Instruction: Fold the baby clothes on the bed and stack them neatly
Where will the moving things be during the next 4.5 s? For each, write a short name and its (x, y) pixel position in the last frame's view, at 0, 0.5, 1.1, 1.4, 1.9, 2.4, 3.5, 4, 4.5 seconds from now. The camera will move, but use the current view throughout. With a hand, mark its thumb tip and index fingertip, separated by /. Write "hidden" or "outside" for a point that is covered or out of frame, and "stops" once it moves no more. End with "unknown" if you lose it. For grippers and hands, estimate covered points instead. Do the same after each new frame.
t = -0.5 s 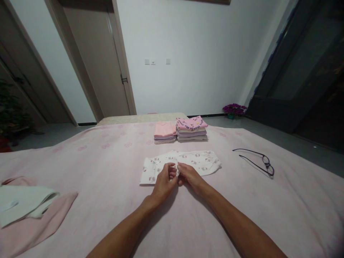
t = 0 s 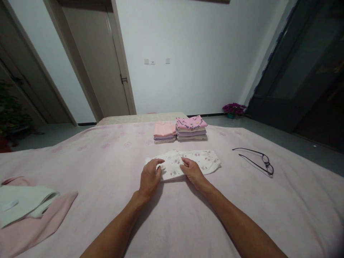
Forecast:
white patterned baby pants: (175, 165) (184, 163) (186, 165) (186, 165) (187, 164) (166, 170) (169, 169) (167, 169) (161, 169)
left hand: (159, 168)/(164, 163) (168, 173)/(168, 163) (173, 181)/(173, 169) (164, 171)/(164, 166) (162, 165)/(160, 156) (137, 168)/(139, 161) (157, 180)/(156, 167) (152, 176)/(150, 164) (137, 169)/(133, 170)
right hand: (180, 167)/(175, 159) (205, 157)/(203, 149) (211, 161)/(207, 152) (211, 163)/(209, 153) (208, 161)/(216, 151) (196, 163)/(197, 155) (187, 164)/(184, 158) (178, 172)/(181, 160) (166, 182)/(165, 167)

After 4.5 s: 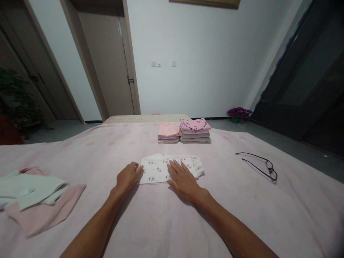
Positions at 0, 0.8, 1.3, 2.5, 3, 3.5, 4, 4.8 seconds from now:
white patterned baby pants: (164, 168) (175, 164) (182, 163) (184, 162) (183, 166) (175, 150) (165, 126) (166, 123)
left hand: (141, 167)/(138, 168) (176, 158)/(174, 157) (176, 163)/(178, 157) (188, 190)/(191, 174) (156, 176)/(159, 168) (151, 176)/(156, 171) (151, 175)/(156, 170) (151, 174)/(157, 169)
right hand: (170, 181)/(168, 167) (186, 156)/(176, 156) unknown

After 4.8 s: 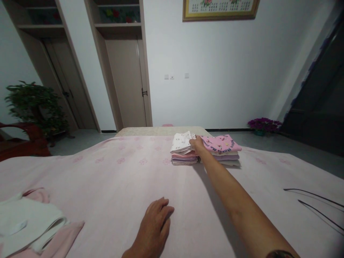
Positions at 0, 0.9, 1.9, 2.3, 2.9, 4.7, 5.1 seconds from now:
white baby shirt with pink sleeves: (31, 228) (31, 228) (31, 228) (31, 228) (31, 228) (27, 222) (160, 240)
left hand: (165, 219)/(173, 210) (165, 219)/(172, 211) (165, 220)/(173, 211) (165, 219)/(174, 211) (163, 221)/(171, 211) (80, 194)/(84, 174) (154, 229)/(162, 219)
right hand: (191, 143)/(191, 138) (175, 154)/(176, 150) (181, 153)/(181, 152) (185, 147)/(187, 140) (187, 173)/(185, 162) (211, 214)/(205, 201) (213, 214)/(206, 206)

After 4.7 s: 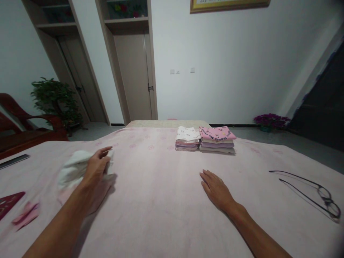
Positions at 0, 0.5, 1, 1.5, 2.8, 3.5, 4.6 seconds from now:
white baby shirt with pink sleeves: (80, 176) (166, 194) (168, 194) (166, 197) (171, 199) (169, 197) (175, 186)
left hand: (112, 159)/(112, 148) (162, 181)/(167, 178) (148, 168)/(148, 167) (177, 226)/(183, 229) (176, 193)/(174, 188) (168, 191)/(171, 181) (141, 173)/(139, 174)
right hand: (204, 183)/(201, 175) (206, 182)/(201, 178) (199, 181)/(194, 180) (186, 177)/(185, 171) (186, 182)/(183, 181) (189, 178)/(187, 168) (212, 152)/(214, 152)

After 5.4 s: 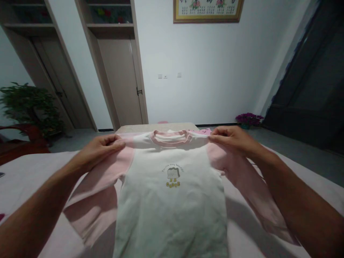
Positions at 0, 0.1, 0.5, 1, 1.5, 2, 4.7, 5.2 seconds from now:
white baby shirt with pink sleeves: (172, 197) (171, 195) (169, 190) (171, 192) (173, 193) (173, 193) (168, 190) (160, 190)
right hand: (214, 136)/(216, 140) (201, 144)/(205, 148) (188, 153)/(190, 154) (202, 187)/(196, 174) (220, 166)/(215, 164) (182, 168)/(183, 162) (205, 166)/(204, 162) (157, 155)/(156, 154)

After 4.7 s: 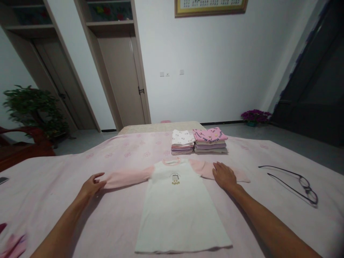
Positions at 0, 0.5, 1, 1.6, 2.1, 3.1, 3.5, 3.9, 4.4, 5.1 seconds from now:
white baby shirt with pink sleeves: (178, 199) (171, 200) (167, 197) (179, 199) stops
left hand: (108, 180)/(104, 174) (107, 186)/(106, 181) (102, 186)/(101, 181) (125, 180)/(125, 175) (173, 180)/(172, 174) (198, 177)/(198, 169) (177, 169)/(176, 161) (174, 170)/(174, 163) (165, 182)/(164, 172) (162, 221)/(167, 201)
right hand: (216, 170)/(215, 165) (164, 159)/(162, 157) (163, 158)/(163, 157) (153, 180)/(154, 170) (212, 165)/(210, 159) (239, 170)/(238, 166) (182, 169)/(182, 162) (182, 168)/(184, 160) (184, 176)/(187, 166) (182, 188)/(185, 176)

